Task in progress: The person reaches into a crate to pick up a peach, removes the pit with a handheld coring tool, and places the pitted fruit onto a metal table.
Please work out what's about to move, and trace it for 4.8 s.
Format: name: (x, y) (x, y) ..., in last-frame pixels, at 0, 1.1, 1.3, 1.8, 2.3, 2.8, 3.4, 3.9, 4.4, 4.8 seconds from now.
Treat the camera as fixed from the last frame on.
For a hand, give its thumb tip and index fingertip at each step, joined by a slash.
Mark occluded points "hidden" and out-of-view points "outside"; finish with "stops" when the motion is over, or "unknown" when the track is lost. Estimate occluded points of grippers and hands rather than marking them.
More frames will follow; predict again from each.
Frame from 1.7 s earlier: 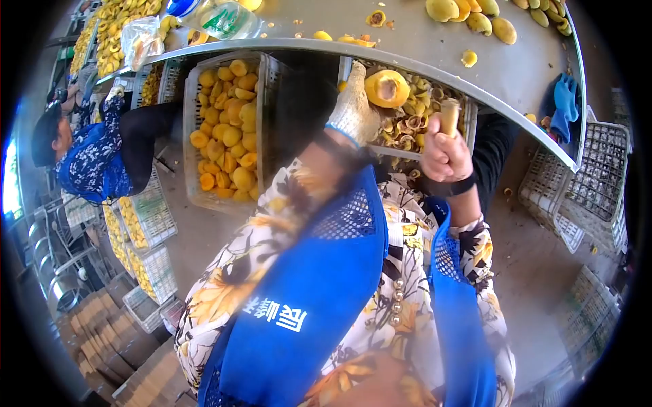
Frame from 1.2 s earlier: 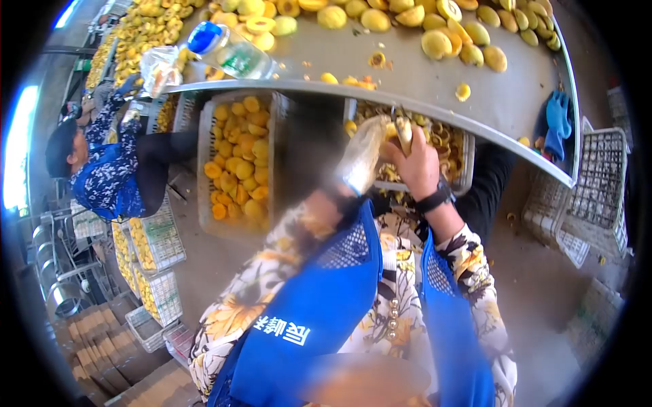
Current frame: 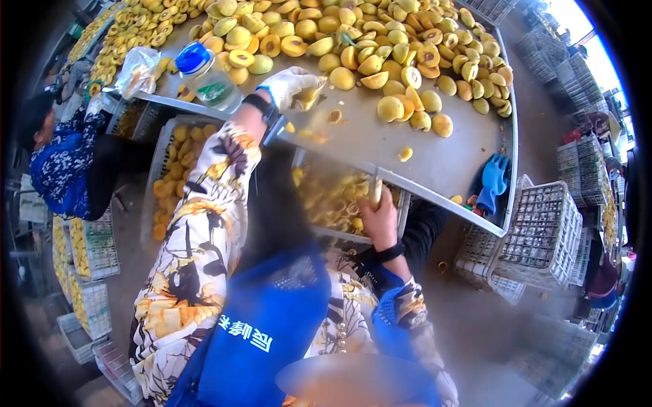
wooden-handled coring tool: (376, 189) (357, 190) (361, 187) (356, 186) (356, 189) (379, 176) (353, 192) (352, 201) (356, 203) (348, 202)
yellow peach half: (307, 96) (350, 178) (357, 177) (350, 170) (352, 175) (349, 185) (354, 180) (347, 184) (360, 189) (361, 187)
left hand: (321, 79)/(318, 80) (344, 147)/(357, 145) (352, 159)/(358, 149) (342, 143)/(351, 136) (348, 148)/(359, 149) (349, 148)/(360, 161) (339, 155)/(349, 144) (350, 178)/(361, 161) (360, 160)/(369, 162) (353, 167)/(358, 159)
right hand: (360, 198)/(373, 186) (352, 213)/(362, 211) (357, 210)/(366, 209) (351, 206)/(361, 206) (351, 213)/(362, 209) (361, 183)/(370, 177) (343, 210)/(356, 205) (346, 219)/(356, 208) (348, 219)/(358, 211) (337, 215)/(340, 210)

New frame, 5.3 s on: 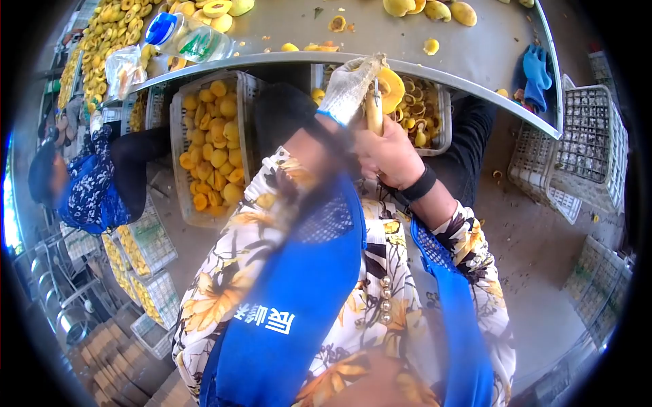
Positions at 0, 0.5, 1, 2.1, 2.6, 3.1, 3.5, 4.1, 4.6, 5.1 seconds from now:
wooden-handled coring tool: (374, 110) (379, 118) (387, 125) (408, 95) (383, 111) (386, 101) (376, 110) (371, 102) (404, 108) (464, 112)
yellow peach half: (387, 91) (264, 89) hidden hidden hidden hidden hidden hidden hidden hidden
yellow peach half: (398, 5) (398, 5) outside (372, 76) (378, 79) (383, 69) (381, 74) (322, 60) hidden hidden
yellow peach half: (417, 4) (417, 4) (417, 4) (417, 4) (417, 4) (417, 4) (417, 4) (417, 4) (417, 4) (440, 15)
left hand: (377, 61)/(380, 66) (242, 69)/(265, 74) (421, 6)/outside (351, 49)/(369, 54) (366, 55)/(380, 54) (370, 53)/(372, 45) (373, 60)/(374, 53) (303, 43)/(330, 45) (301, 14)/(279, 3) (439, 25)/(442, 4)
right hand: (356, 137)/(359, 131) (376, 131)/(381, 123) (382, 141)/(392, 132) (401, 112)/(414, 104) (376, 133)/(389, 129) (378, 122)/(390, 117) (369, 127)/(377, 119) (369, 137)/(361, 125) (402, 123)/(408, 119) (451, 116)/(458, 109)

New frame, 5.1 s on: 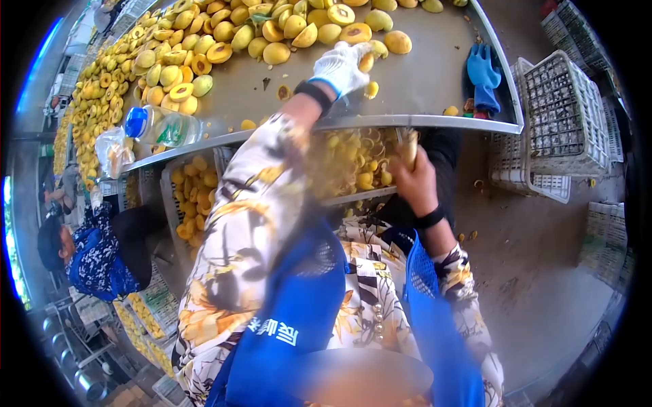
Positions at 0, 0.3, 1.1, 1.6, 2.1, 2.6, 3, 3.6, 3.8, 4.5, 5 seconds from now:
wooden-handled coring tool: (409, 149) (375, 113) (338, 172) (324, 175) (337, 162) (339, 176) (340, 152) (370, 138) (346, 130) (334, 163) (318, 178)
yellow peach half: (365, 61) (351, 130) (324, 151) (320, 153) (225, 165) hidden hidden hidden hidden hidden hidden
yellow peach half: (276, 53) (276, 53) (276, 53) (276, 53) (276, 53) (281, 52) (289, 65) (305, 80) (325, 140) (322, 142) (316, 153)
left hand: (368, 70)/(368, 46) (359, 146)/(349, 103) (312, 138)/(316, 136) (306, 130)/(311, 134) (204, 149)/(218, 148) (290, 57)/(279, 44) (281, 65)/(269, 59) (290, 56)/(307, 72) (310, 109)/(328, 116) (295, 128)/(320, 127) (300, 135)/(305, 138)
right hand: (397, 156)/(403, 146) (361, 128)/(358, 120) (335, 188)/(346, 182) (318, 198)/(321, 196) (332, 182)/(331, 182) (336, 190)/(348, 184) (337, 168)/(345, 162) (361, 156)/(371, 142) (330, 151)/(341, 131) (329, 182)/(343, 174) (313, 194)/(322, 184)

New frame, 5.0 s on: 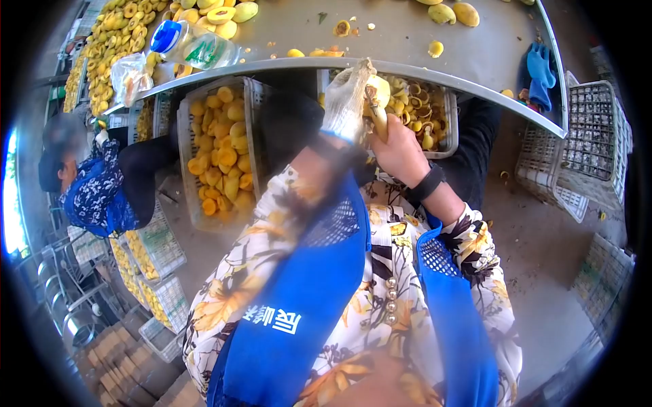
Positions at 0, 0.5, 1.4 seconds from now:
yellow peach half: (376, 93) (387, 101) (312, 92)
left hand: (367, 68)/(371, 73) (381, 76)/(387, 77) (279, 75)/(312, 75)

